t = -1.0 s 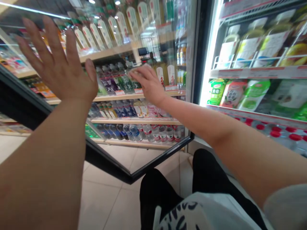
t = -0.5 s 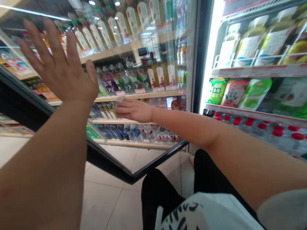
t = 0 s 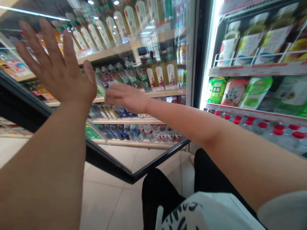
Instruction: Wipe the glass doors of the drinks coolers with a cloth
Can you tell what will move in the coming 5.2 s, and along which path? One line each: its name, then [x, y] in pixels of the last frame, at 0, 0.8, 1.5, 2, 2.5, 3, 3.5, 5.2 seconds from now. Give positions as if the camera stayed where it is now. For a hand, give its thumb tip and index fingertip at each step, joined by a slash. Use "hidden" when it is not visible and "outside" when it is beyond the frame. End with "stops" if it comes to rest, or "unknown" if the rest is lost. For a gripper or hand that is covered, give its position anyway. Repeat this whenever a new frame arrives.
small crumpled whitish cloth: [112, 90] [129, 92] [110, 66] [116, 83] [96, 64] [118, 79] [85, 59] [84, 64]
left hand: [88, 69]/[66, 29] [88, 73]/[67, 30] [112, 76]/[96, 39] [119, 93]/[122, 79] [120, 92]/[118, 64] [122, 95]/[128, 78] [95, 81]/[91, 56] [98, 86]/[103, 67]
right hand: [114, 100]/[108, 101] [129, 98]/[118, 98] [114, 72]/[100, 48] [143, 66]/[147, 72] [140, 67]/[139, 71] [143, 66]/[136, 68] [146, 66]/[129, 49] [146, 66]/[129, 49]

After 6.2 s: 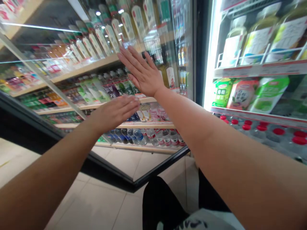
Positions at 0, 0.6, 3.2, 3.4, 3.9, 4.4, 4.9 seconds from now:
small crumpled whitish cloth: [129, 102] [112, 105] [74, 50] [123, 94] [116, 93] [110, 65] [90, 70]
left hand: [126, 105]/[137, 104] [117, 116]/[127, 113] [98, 76]/[101, 60] [121, 101]/[131, 96] [118, 103]/[129, 96] [115, 78]/[112, 65] [104, 87]/[84, 58]
right hand: [138, 74]/[120, 58] [147, 78]/[127, 78] [149, 76]/[133, 84] [141, 74]/[126, 75] [152, 78]/[131, 84] [144, 72]/[123, 73] [97, 78]/[83, 60]

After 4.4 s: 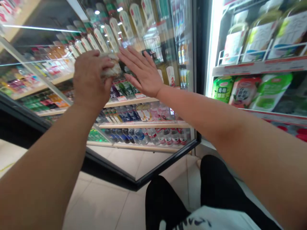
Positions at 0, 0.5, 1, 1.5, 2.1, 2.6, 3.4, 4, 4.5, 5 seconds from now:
small crumpled whitish cloth: [109, 65] [89, 72] [99, 50] [99, 72] [141, 31] [112, 41] [143, 50] [105, 70] [97, 78] [130, 39]
left hand: [115, 78]/[112, 65] [104, 88]/[83, 59] [79, 84]/[37, 30] [77, 84]/[34, 30] [80, 82]/[33, 29] [78, 81]/[32, 29] [77, 85]/[33, 30] [80, 85]/[34, 30] [78, 76]/[36, 32] [77, 76]/[34, 31]
right hand: [144, 72]/[122, 73] [96, 79]/[82, 61] [103, 60]/[94, 49] [109, 71]/[98, 69] [139, 42]/[128, 28] [122, 57]/[107, 44] [150, 64]/[136, 51] [113, 75]/[98, 72] [95, 81]/[91, 80] [134, 49]/[117, 41]

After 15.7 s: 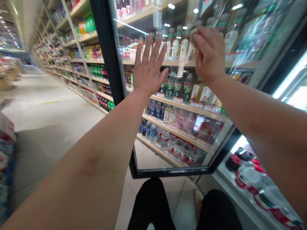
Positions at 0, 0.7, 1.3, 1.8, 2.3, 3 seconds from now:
small crumpled whitish cloth: [198, 37] [212, 43] [201, 58] [212, 69] [219, 28] [213, 48]
left hand: [172, 71]/[174, 41] [171, 71]/[168, 45] [167, 64]/[166, 45] [189, 65]/[193, 41] [189, 65]/[194, 40] [188, 64]/[194, 39]
right hand: [198, 54]/[192, 38] [206, 59]/[205, 40] [200, 70]/[194, 56] [214, 75]/[208, 63] [220, 42]/[214, 27] [214, 60]/[208, 44]

